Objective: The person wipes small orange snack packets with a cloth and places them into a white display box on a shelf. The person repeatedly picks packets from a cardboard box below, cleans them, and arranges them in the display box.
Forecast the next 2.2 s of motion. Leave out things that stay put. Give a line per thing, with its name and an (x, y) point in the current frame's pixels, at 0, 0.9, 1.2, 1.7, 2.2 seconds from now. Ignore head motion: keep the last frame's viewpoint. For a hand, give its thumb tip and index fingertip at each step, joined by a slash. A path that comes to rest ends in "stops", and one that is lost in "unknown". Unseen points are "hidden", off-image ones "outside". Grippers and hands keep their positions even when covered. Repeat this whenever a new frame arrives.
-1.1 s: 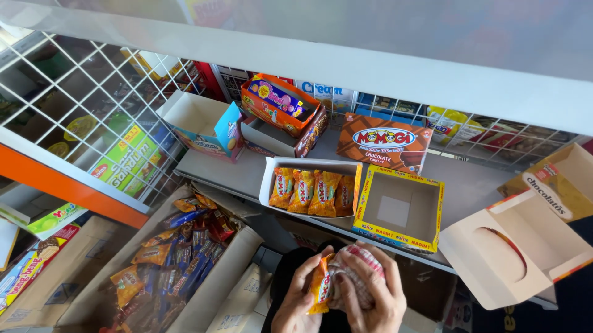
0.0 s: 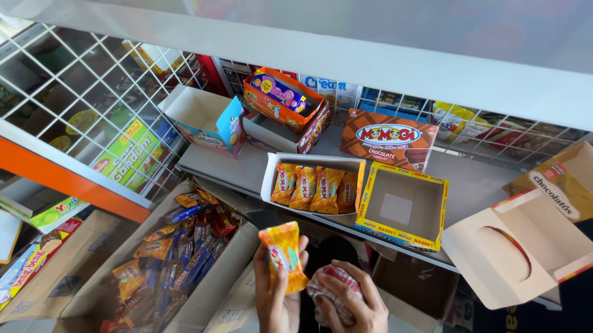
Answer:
small orange snack packet: (284, 257) (342, 180) (336, 181) stops
red and white checkered cloth: (335, 292) (394, 302) (391, 302) (384, 303) (383, 303)
left hand: (285, 269)/(271, 234) (351, 189)/(333, 177) (343, 189)/(334, 188) (340, 198)/(336, 196) (339, 194)/(342, 179)
right hand: (325, 297)/(327, 274) (387, 295)/(397, 277) (383, 294)/(392, 276) (376, 293)/(385, 275) (377, 295)/(385, 276)

